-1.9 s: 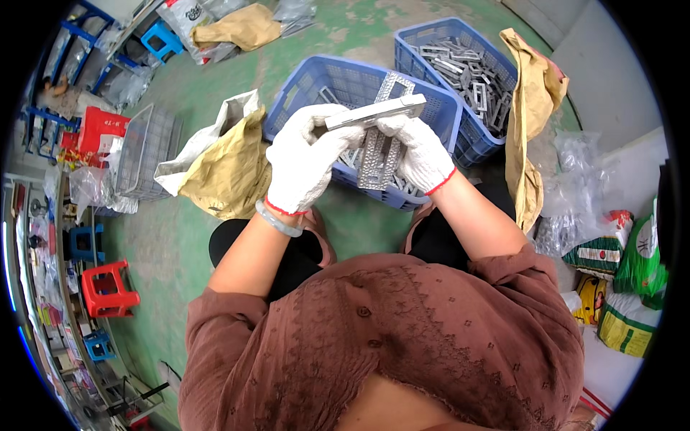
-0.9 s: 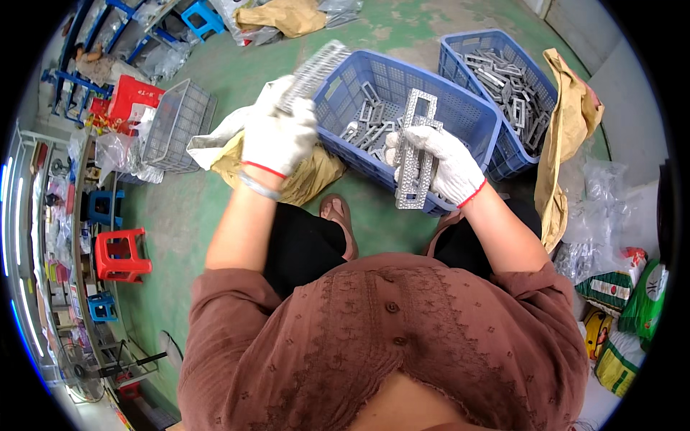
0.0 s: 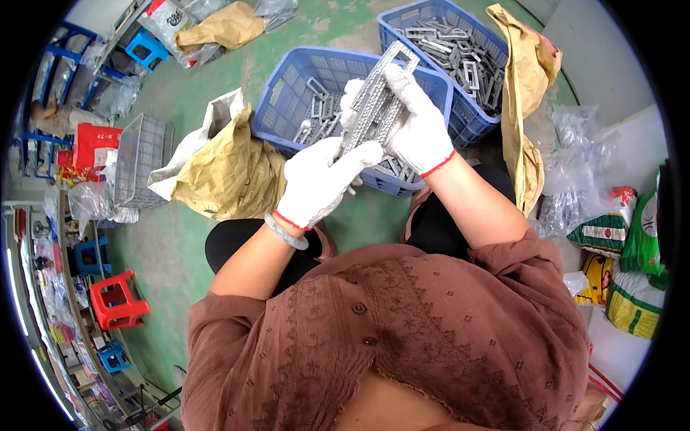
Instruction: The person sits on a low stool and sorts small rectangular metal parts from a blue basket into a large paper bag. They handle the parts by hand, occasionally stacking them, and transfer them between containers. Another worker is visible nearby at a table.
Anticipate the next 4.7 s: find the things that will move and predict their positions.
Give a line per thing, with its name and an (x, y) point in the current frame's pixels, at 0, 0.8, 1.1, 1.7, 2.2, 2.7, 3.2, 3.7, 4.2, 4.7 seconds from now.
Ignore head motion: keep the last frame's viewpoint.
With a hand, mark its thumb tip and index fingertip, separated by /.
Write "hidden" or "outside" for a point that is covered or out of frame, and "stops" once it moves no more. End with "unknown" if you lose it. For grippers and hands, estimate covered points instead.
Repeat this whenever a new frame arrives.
rectangular metal frame part: (370, 121) (365, 137) (370, 145) (358, 141) (353, 136) (405, 175) (408, 179) stops
rectangular metal frame part: hidden (377, 96) (376, 99) (371, 107) (369, 108) (430, 84) (415, 92) (385, 107) (371, 112) (386, 130)
rectangular metal frame part: (385, 80) (390, 76) (391, 77) (387, 83) (385, 82) (457, 65) (436, 64) (397, 71) (395, 74) (405, 75)
left hand: (373, 158)/(362, 161) (341, 158)/(335, 133) (336, 156)/(341, 135) (332, 163)/(334, 135) (335, 155)/(334, 135) (398, 177)/(397, 178) (395, 177)/(374, 163) (382, 136)/(378, 127) (362, 141)/(359, 127) (362, 134)/(362, 115)
right hand: (398, 73)/(368, 76) (401, 63)/(362, 77) (398, 67)/(362, 82) (387, 73)/(379, 80) (382, 77)/(376, 83) (453, 53)/(445, 51) (435, 60)/(427, 57) (389, 93)/(374, 82) (395, 109)/(369, 79) (397, 94)/(370, 75)

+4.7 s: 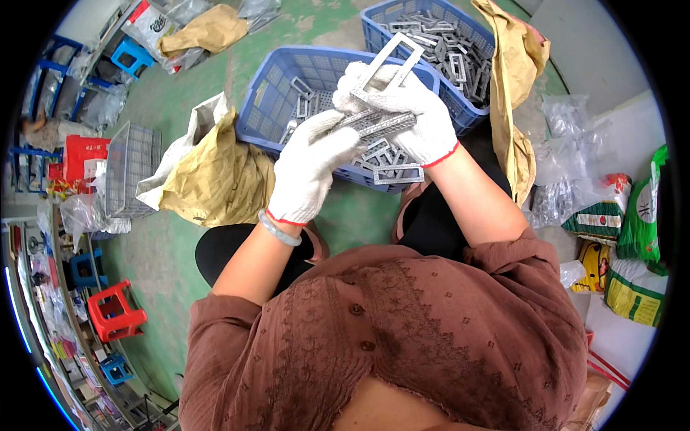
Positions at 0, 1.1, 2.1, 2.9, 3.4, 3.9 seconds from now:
rectangular metal frame part: (370, 128) (346, 126) (311, 169) (286, 219) (284, 224) (286, 207)
rectangular metal frame part: (387, 70) (387, 74) (357, 95) (313, 163) (305, 167) (306, 155)
left hand: (345, 134)/(345, 113) (324, 150)/(290, 96) (277, 153)/(293, 123) (256, 154)/(280, 147) (245, 163)/(269, 151) (238, 158)/(273, 156)
right hand: (379, 90)/(351, 72) (392, 68)/(365, 69) (362, 120)/(358, 96) (335, 197)/(302, 131) (327, 197)/(301, 135) (314, 151)/(311, 139)

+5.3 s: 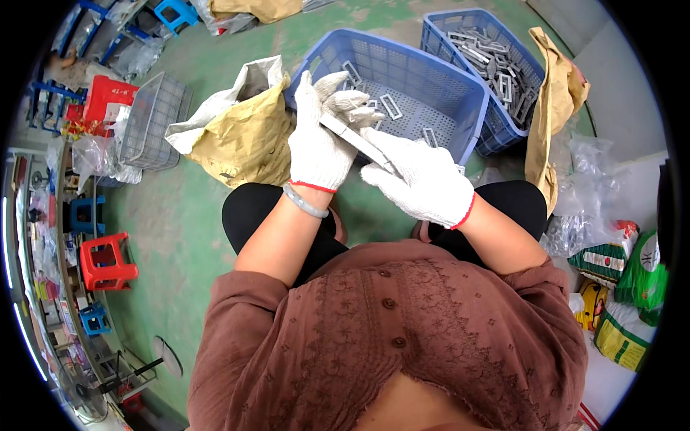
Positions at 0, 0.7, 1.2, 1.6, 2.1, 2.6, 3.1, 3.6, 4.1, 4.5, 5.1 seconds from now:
rectangular metal frame part: (442, 172) (442, 172) (442, 172) (440, 169) (427, 153) (409, 159) (407, 154) (400, 154) (403, 154) (402, 151) (424, 144)
rectangular metal frame part: (360, 144) (370, 138) (374, 142) (384, 158) (399, 170) (391, 173) (390, 171) (385, 171) (381, 169) (380, 165) (389, 191)
left hand: (295, 81)/(340, 76) (306, 78)/(353, 82) (357, 128)/(367, 122) (370, 144)/(377, 148) (388, 165)/(390, 140) (382, 175)/(370, 118) (380, 171)/(371, 119) (370, 168)/(370, 133) (370, 169)/(375, 135) (366, 168)/(370, 131) (376, 187)/(393, 143)
right hand: (370, 176)/(367, 140) (376, 168)/(373, 139) (415, 148)/(409, 123) (447, 175)/(453, 180) (439, 164)/(439, 160) (438, 169)/(428, 144) (435, 168)/(427, 139) (433, 167)/(422, 137) (425, 167)/(414, 139) (425, 169)/(413, 134) (454, 131)/(441, 107)

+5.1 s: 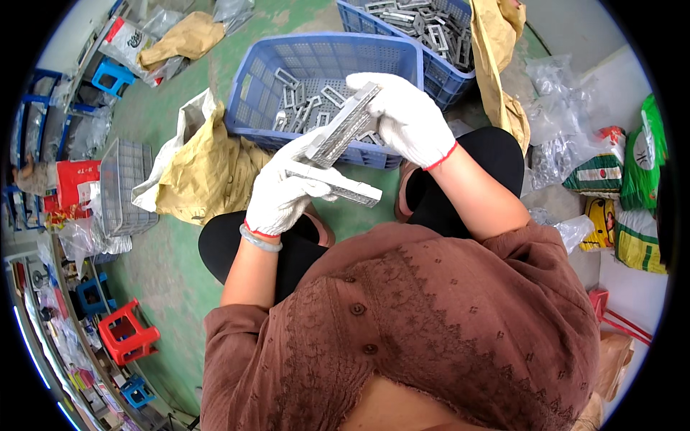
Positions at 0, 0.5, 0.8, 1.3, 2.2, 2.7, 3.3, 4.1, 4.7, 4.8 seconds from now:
rectangular metal frame part: (345, 125) (355, 139) (353, 146) (364, 153) (350, 159) (302, 138) (296, 142) (286, 125) (134, 222) (110, 309)
rectangular metal frame part: (334, 183) (335, 157) (339, 158) (352, 163) (338, 165) (294, 146) (289, 152) (279, 131) (126, 227) (103, 314)
left hand: (318, 184)/(325, 134) (316, 142)/(319, 100) (320, 134)/(316, 91) (326, 139)/(330, 109) (319, 144)/(316, 114) (263, 128)/(257, 101) (264, 139)/(249, 101) (290, 111)/(266, 99) (114, 201)/(125, 196) (91, 295)/(97, 291)
right hand: (380, 100)/(359, 80) (352, 95)/(318, 80) (347, 102)/(320, 86) (343, 105)/(317, 96) (326, 119)/(323, 102) (315, 178)/(313, 113) (311, 182)/(306, 123) (294, 161)/(290, 146) (274, 153)/(279, 170) (226, 166)/(239, 170)

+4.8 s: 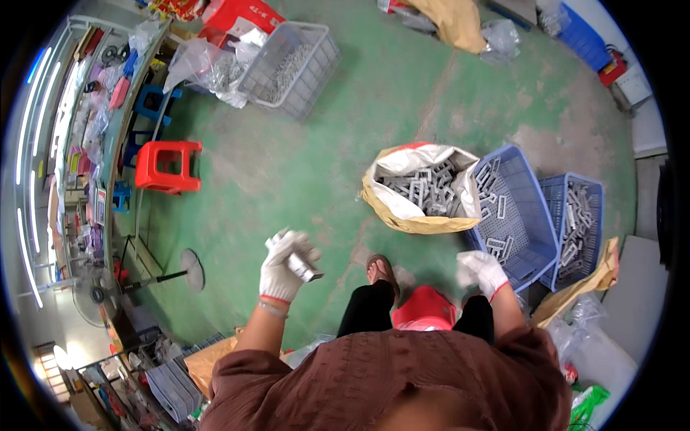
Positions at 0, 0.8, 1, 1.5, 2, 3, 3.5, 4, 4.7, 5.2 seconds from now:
rectangular metal frame part: (304, 262) hidden hidden hidden outside outside (140, 10) (125, 31) (119, 52) (118, 60)
rectangular metal frame part: (296, 265) hidden hidden hidden outside outside (139, 11) (124, 32) (119, 52) (117, 59)
left hand: (287, 237)/(290, 230) (165, 193)/(163, 196) (180, 181)/(178, 188) outside outside outside (140, 7)/(138, 11) (127, 27)/(128, 31) (120, 48)/(122, 50) (118, 58)/(120, 58)
right hand: (464, 257)/(461, 256) (474, 131)/(471, 130) (427, 83)/(432, 90) (413, 4)/(418, 7) outside outside (135, 11)/(135, 14) (121, 32)/(121, 36) (118, 52)/(117, 58) (117, 64)/(117, 69)

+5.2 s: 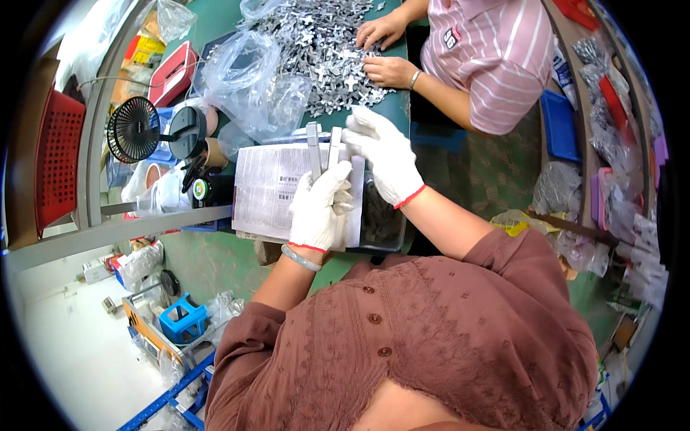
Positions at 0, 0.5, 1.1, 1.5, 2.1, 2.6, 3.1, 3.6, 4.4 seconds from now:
rectangular metal frame part: (334, 154) (351, 127) (347, 116) (356, 114) (360, 117) (360, 117) (361, 118) (375, 129) (389, 144)
rectangular metal frame part: (315, 152) (334, 123) (330, 115) (338, 113) (344, 115) (344, 115) (345, 116) (360, 123) (377, 136)
left hand: (339, 165)/(336, 170) (363, 132)/(352, 143) (354, 116)/(354, 126) (359, 112)/(362, 121) (362, 115)/(364, 121) (364, 113)/(364, 123) (366, 116)/(364, 125) (383, 131)/(377, 141) (392, 147)/(393, 161)
right hand: (353, 136)/(354, 112) (379, 119)/(358, 100) (413, 147)/(398, 140) (438, 177)/(423, 167) (442, 191)/(430, 179) (444, 190)/(431, 178) (444, 191)/(432, 180) (433, 165)/(412, 132) (431, 144)/(415, 126)

